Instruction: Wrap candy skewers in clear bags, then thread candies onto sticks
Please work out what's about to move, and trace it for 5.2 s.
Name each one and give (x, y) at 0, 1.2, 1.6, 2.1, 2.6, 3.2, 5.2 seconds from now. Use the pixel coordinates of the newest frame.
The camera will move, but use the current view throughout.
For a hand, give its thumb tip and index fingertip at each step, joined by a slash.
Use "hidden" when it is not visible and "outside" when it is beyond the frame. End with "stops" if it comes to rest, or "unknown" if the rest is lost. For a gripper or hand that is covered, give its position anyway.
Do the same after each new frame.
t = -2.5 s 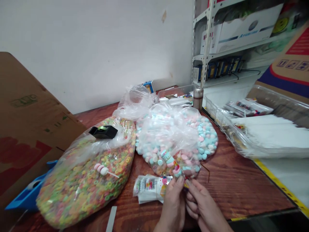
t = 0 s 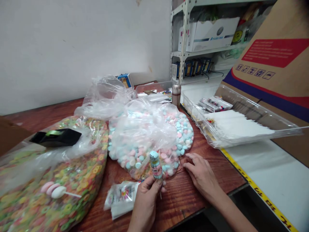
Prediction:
blue marshmallow skewer in a clear wrapper: (156, 166) (160, 164) (173, 167) (170, 163) (171, 161) (166, 160) hidden
gold twist tie: (184, 165) (189, 164) (167, 182) (165, 179) (165, 176) (165, 175) hidden
left hand: (161, 178)/(164, 181) (159, 177)/(162, 183) (162, 181)/(167, 180) (164, 176)/(165, 177) (166, 179)/(168, 172) (166, 175)/(169, 178) unknown
right hand: (189, 167)/(183, 167) (191, 169)/(188, 171) (167, 185)/(166, 191) (169, 181)/(167, 179) (171, 178)/(170, 185) (168, 182)/(165, 177) unknown

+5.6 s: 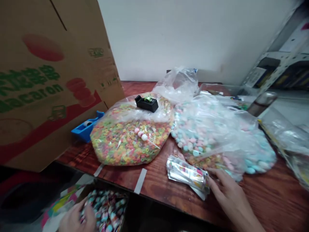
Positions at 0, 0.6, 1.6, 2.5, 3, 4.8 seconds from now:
small clear printed wrapper: hidden (183, 169) (196, 165) (187, 160) (187, 162) hidden
left hand: (103, 198)/(100, 192) (171, 159)/(168, 163) (193, 179)/(189, 157) (196, 158)/(191, 157) (186, 156)/(185, 161) unknown
right hand: (207, 178)/(205, 173) (196, 174)/(195, 169) (203, 149)/(195, 147) (202, 163)/(201, 170) (226, 168)/(213, 165) (156, 144)/(154, 148)

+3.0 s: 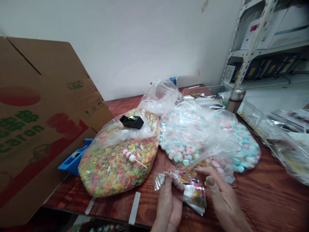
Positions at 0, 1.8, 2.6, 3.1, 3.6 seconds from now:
pink and white marshmallow skewer: (130, 156) (132, 159) (129, 156) (127, 160) (128, 165)
small clear printed wrapper: (173, 179) hidden (117, 152) (116, 153) (120, 154)
right hand: (205, 180)/(196, 178) (144, 163)/(144, 168) (137, 159)/(135, 160) (136, 163)/(135, 167) (139, 167)/(139, 173)

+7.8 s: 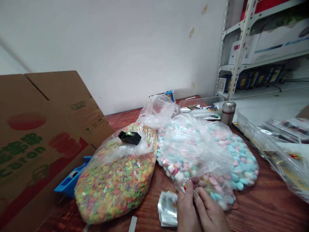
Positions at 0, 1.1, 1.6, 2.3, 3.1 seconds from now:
pink and white marshmallow skewer: (175, 171) (183, 172) (189, 187) (216, 192) (228, 196)
small clear printed wrapper: (175, 173) (184, 172) (190, 188) (215, 192) (228, 196)
gold twist tie: hidden hidden hidden (271, 231) (218, 207)
left hand: (191, 180)/(196, 181) (196, 184)/(196, 182) (205, 203)/(203, 202) (206, 201)/(214, 202) (216, 206)/(220, 208)
right hand: (194, 196)/(189, 199) (197, 191)/(197, 198) (208, 207)/(205, 215) outside (221, 215)/(218, 219)

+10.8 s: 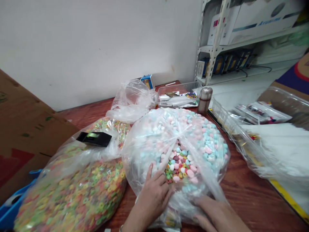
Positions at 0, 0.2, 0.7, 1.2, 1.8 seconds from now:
large clear bag of pastel marshmallows: (176, 158) (176, 158) (178, 158) (177, 158) (182, 166)
left hand: (172, 189)/(171, 193) (171, 191)/(170, 195) (167, 186)/(171, 179) (157, 182)/(165, 176) (149, 226)/(150, 208)

